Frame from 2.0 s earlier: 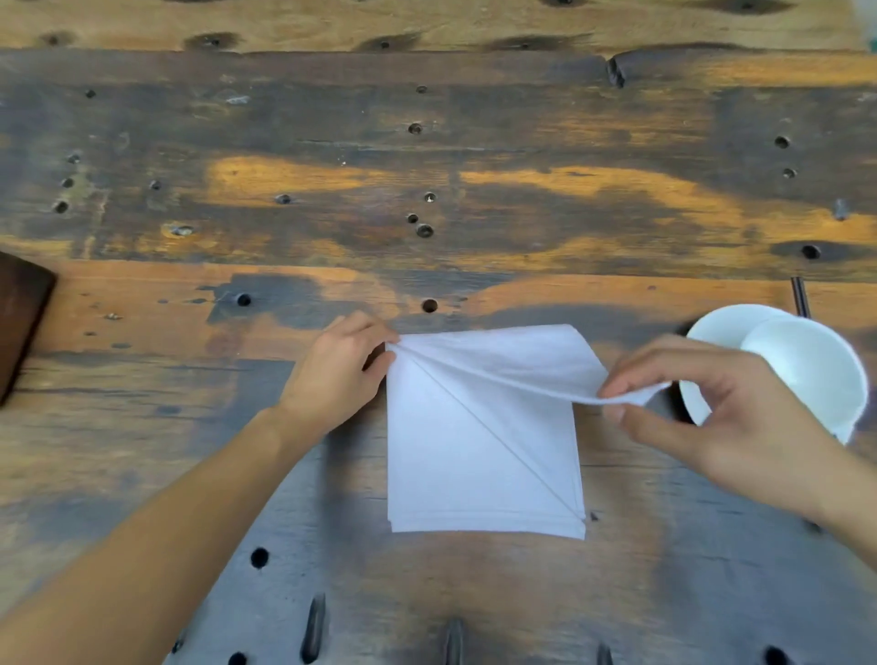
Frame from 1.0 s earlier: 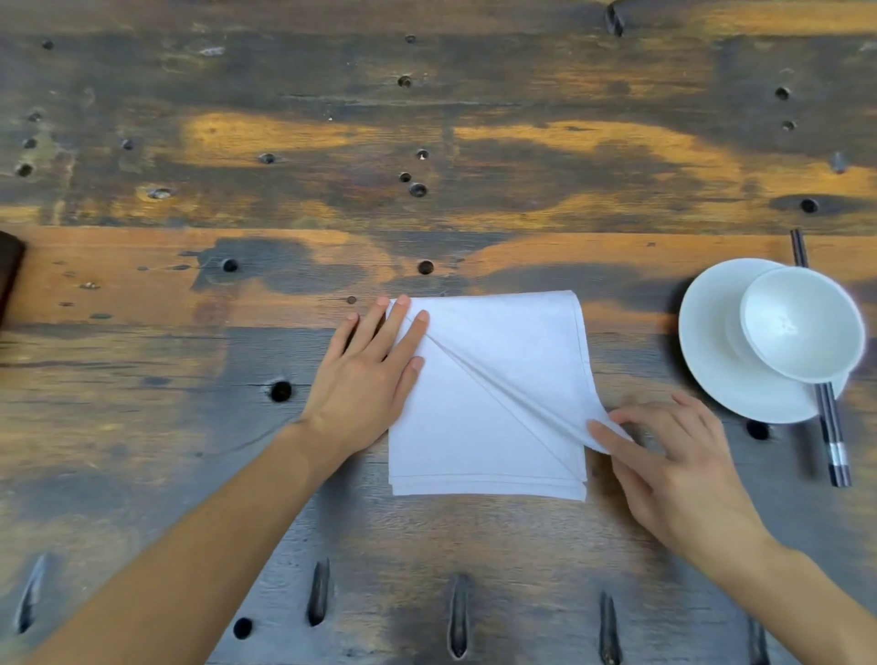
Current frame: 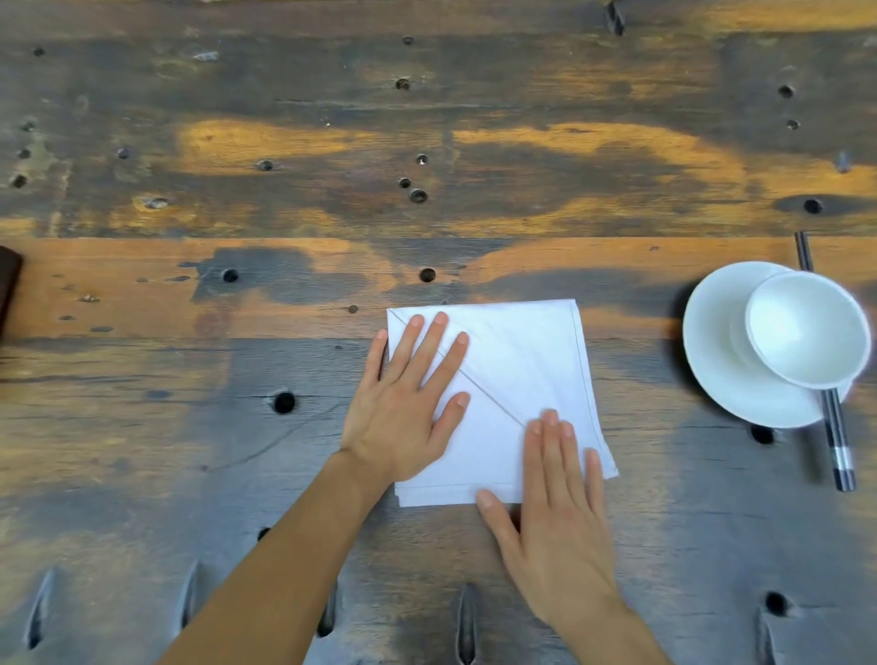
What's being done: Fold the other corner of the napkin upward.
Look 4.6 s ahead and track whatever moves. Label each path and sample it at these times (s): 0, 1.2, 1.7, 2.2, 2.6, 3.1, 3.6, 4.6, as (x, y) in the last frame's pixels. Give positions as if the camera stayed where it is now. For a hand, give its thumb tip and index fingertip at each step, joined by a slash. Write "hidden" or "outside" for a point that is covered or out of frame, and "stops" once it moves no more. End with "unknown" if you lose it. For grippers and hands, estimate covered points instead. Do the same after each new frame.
white cloth napkin: (491, 403) (501, 347) (501, 348) (501, 349) (501, 349) (506, 360) (509, 360) (501, 358)
left hand: (457, 393)/(456, 336) (483, 377)/(487, 336) unknown
right hand: (489, 489)/(539, 428) (574, 350)/(584, 316) unknown

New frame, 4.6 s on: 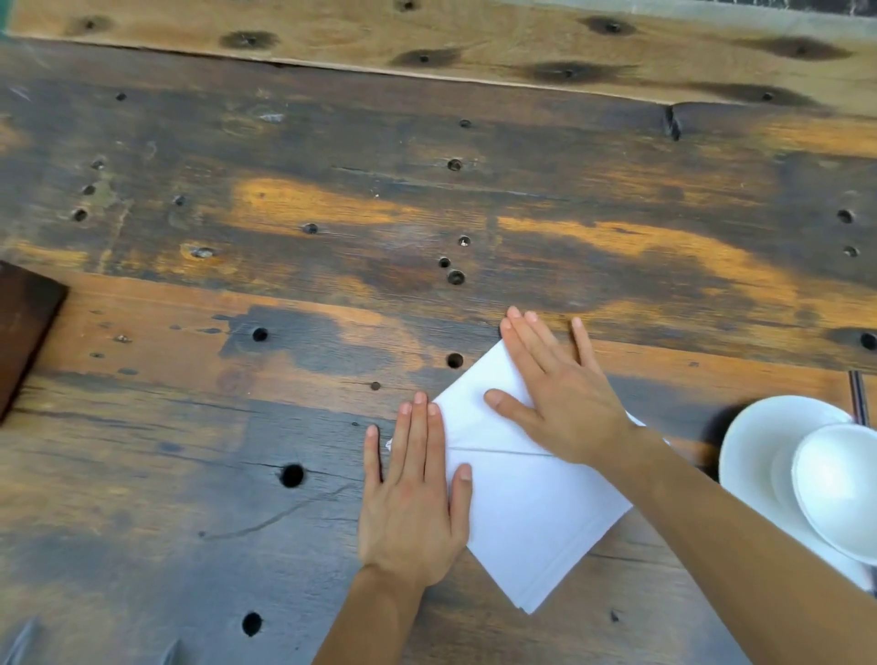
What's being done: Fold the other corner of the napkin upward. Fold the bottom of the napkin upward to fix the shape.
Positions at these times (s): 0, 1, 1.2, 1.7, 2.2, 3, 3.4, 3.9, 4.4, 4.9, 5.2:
white cloth napkin: (521, 462) (531, 470) (530, 470) (527, 468) (528, 467) (533, 422) (534, 419) (529, 416) stops
left hand: (456, 464)/(426, 410) (464, 486)/(473, 432) (484, 565)/(503, 530) (489, 566)/(484, 565) (488, 564)/(488, 569) (497, 429)/(480, 433) (486, 410)/(471, 406) (489, 378)/(468, 380) (467, 396)/(426, 413) (461, 387)/(437, 396) (511, 412)/(510, 386)
right hand: (491, 390)/(508, 324) (573, 475)/(598, 413) (551, 559)/(546, 533) (544, 583)/(538, 566) (538, 608)/(533, 569) (552, 448)/(572, 446) (576, 423)/(607, 440) (594, 397)/(610, 434) (585, 394)/(614, 430) (592, 393)/(621, 415) (596, 385)/(613, 406)

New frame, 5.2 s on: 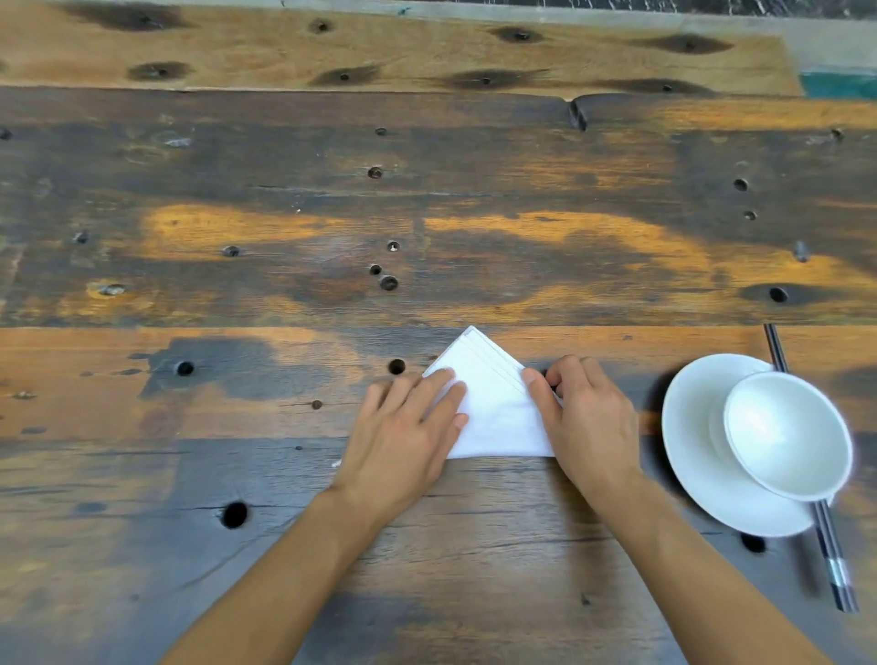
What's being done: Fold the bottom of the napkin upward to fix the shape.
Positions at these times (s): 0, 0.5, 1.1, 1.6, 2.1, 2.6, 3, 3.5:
white cloth napkin: (476, 406) (483, 404) (479, 400) (462, 397) (462, 397) (465, 396) (474, 390) (465, 386)
left hand: (457, 411)/(455, 385) (449, 440)/(455, 385) (409, 508)/(392, 443) (411, 518)/(387, 437) (413, 504)/(377, 435) (404, 497)/(377, 435) (455, 377)/(461, 324) (458, 376)/(451, 322)
right hand: (536, 372)/(557, 390) (399, 410)/(417, 350) (411, 404)/(432, 338) (315, 474)/(351, 399) (489, 485)/(530, 409) (521, 461)/(551, 402) (479, 370)/(494, 319) (478, 368)/(499, 312)

